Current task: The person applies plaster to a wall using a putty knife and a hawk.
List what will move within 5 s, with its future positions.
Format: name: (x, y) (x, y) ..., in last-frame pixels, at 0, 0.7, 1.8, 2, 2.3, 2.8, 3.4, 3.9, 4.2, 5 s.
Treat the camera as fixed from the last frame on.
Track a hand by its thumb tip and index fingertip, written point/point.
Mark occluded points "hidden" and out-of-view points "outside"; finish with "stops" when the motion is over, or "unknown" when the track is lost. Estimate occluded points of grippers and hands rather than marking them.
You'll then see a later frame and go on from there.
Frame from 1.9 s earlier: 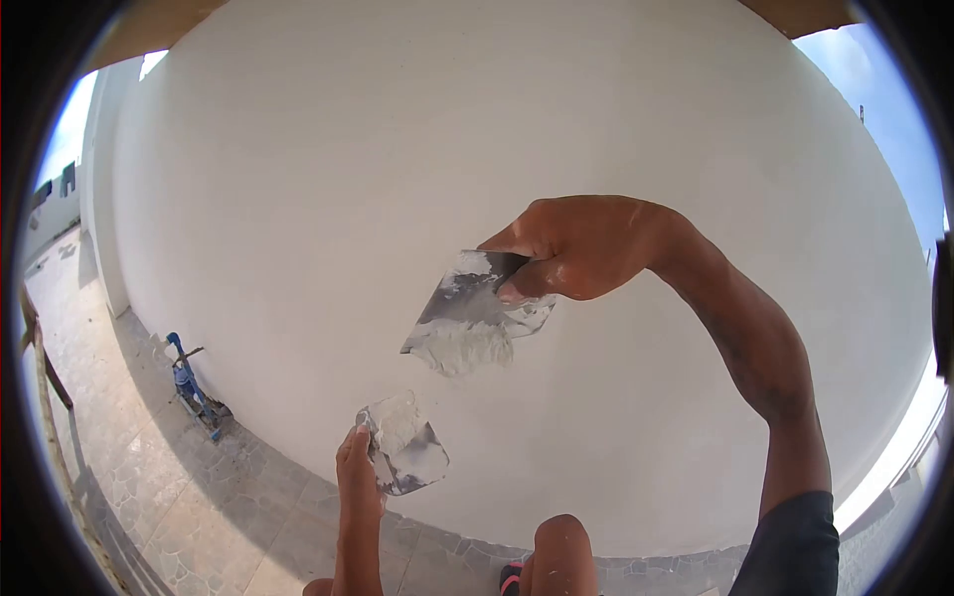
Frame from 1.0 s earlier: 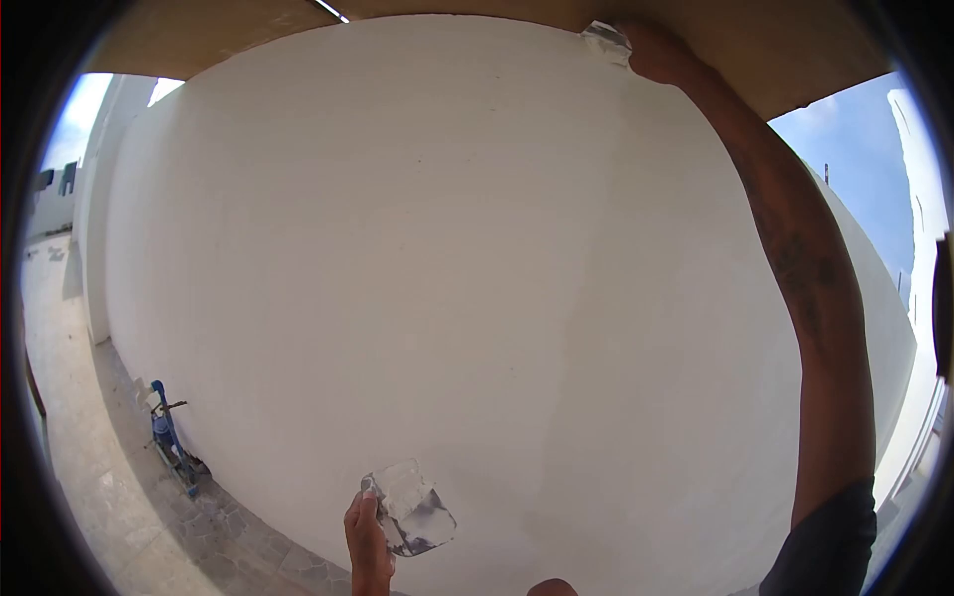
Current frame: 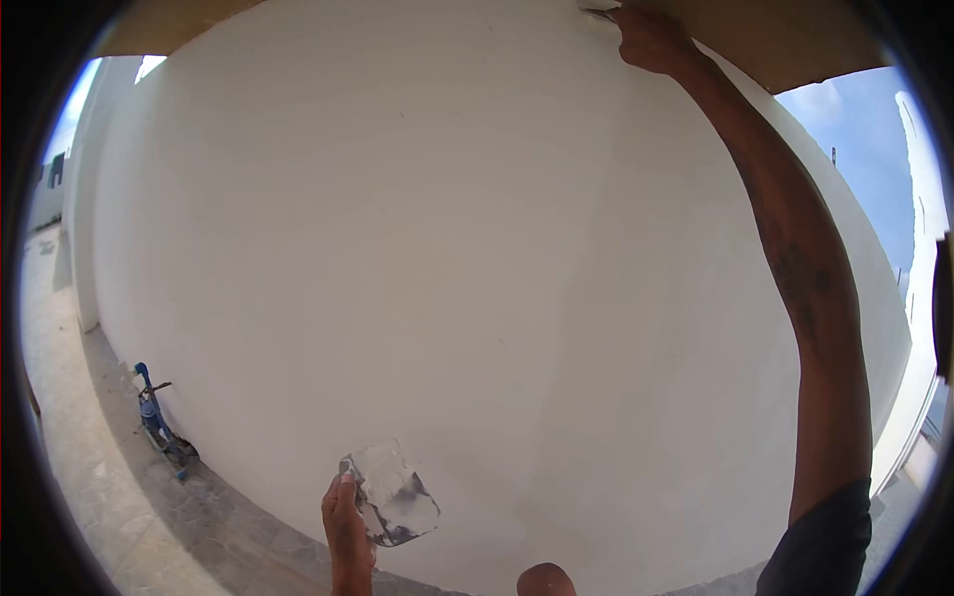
flat metal putty knife blade: (605, 13) (568, 115) (640, 6) (641, 1) (639, 4) (638, 50) (595, 254) (695, 43) (691, 60) (652, 12)
right hand: (638, 42)/(630, 32) (598, 139)/(581, 100) (679, 33)/(652, 8) (678, 24)/outside (677, 27)/(651, 3) (678, 77)/(649, 41) (609, 275)/(599, 237) (724, 72)/(704, 44) (717, 88)/(695, 56) (687, 40)/(655, 9)

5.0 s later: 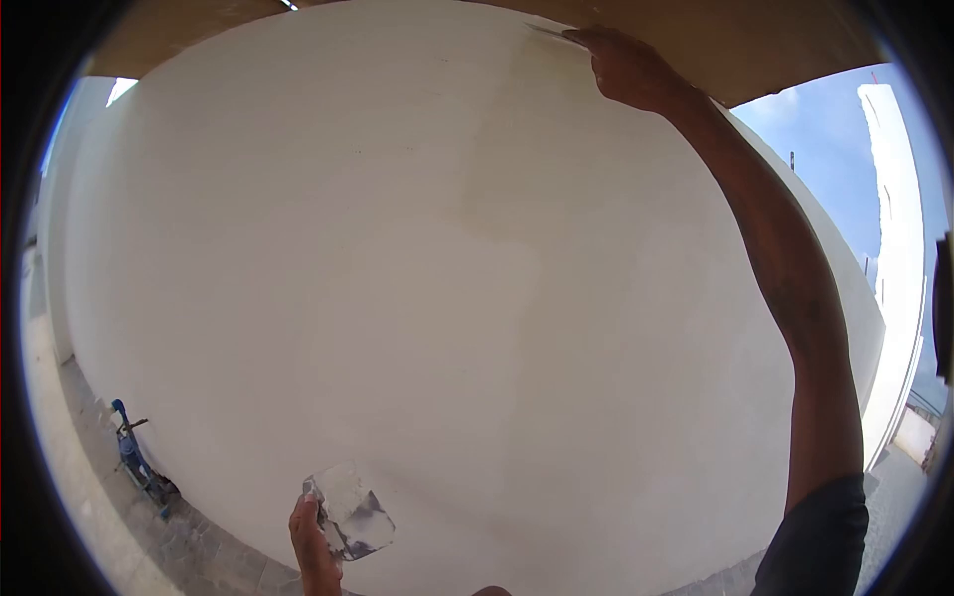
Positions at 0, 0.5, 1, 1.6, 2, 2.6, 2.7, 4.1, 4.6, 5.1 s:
flat metal putty knife blade: (566, 34) (557, 32) (512, 125) (513, 192) (589, 50) (606, 57) (605, 52) (649, 63) (652, 57) (593, 30)
right hand: (601, 58)/(570, 31) (587, 55)/(574, 39) (545, 151)/(521, 116) (555, 213)/(527, 173) (619, 72)/(600, 50) (634, 78)/(614, 49) (632, 76)/(612, 47) (673, 87)/(654, 61) (682, 80)/(661, 64) (618, 49)/(595, 31)

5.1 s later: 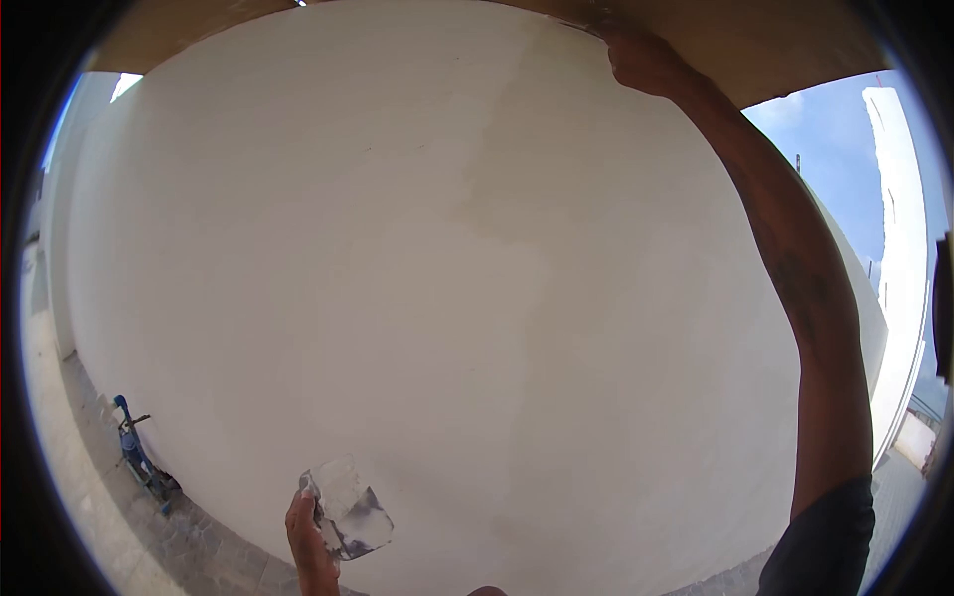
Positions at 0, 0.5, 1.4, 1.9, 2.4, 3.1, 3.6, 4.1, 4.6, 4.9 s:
flat metal putty knife blade: (592, 28) (560, 104) (648, 98) (627, 75) (581, 210) (560, 46) (508, 172) (493, 289) (586, 100) (545, 217)
right hand: (617, 47)/(593, 30) (596, 130)/(576, 103) (674, 131)/(653, 98) (653, 103)/(632, 76) (607, 235)/(591, 196) (587, 72)/(578, 52) (541, 188)/(524, 160) (526, 305)/(510, 271) (618, 127)/(598, 97) (574, 236)/(557, 202)

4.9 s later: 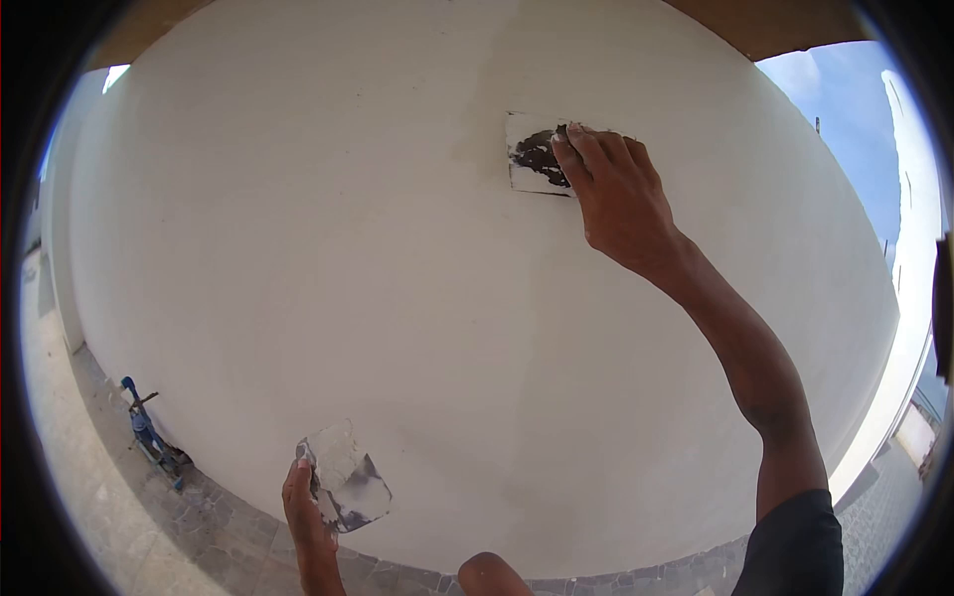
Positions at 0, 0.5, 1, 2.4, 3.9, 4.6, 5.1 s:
flat metal putty knife blade: (555, 156) (637, 61) (605, 129) (375, 477) (389, 471) (396, 427) (418, 411)
metal hawk plate with plaster: (344, 478) (344, 478) (344, 478) (349, 486) (334, 471) (348, 466) (314, 471)
left hand: (301, 460)/(320, 450) (301, 458)/(319, 446) (301, 459)/(319, 447) (322, 465)/(347, 449) (284, 452)/(301, 439) (306, 453)/(323, 436) (276, 465)/(292, 442)
right hand: (588, 178)/(567, 140) (669, 89)/(652, 54) (637, 155)/(618, 118) (407, 492)/(353, 461) (428, 500)/(392, 471) (418, 421)/(398, 416) (437, 419)/(423, 413)

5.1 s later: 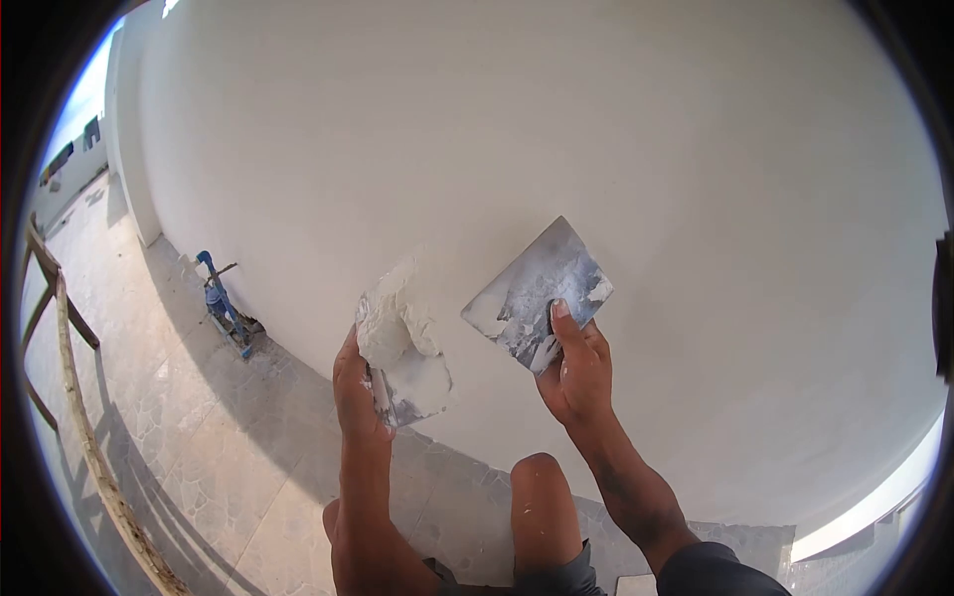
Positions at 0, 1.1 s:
metal hawk plate with plaster: (404, 346) (436, 363)
left hand: (362, 337)/(385, 311) (400, 339)/(424, 318)

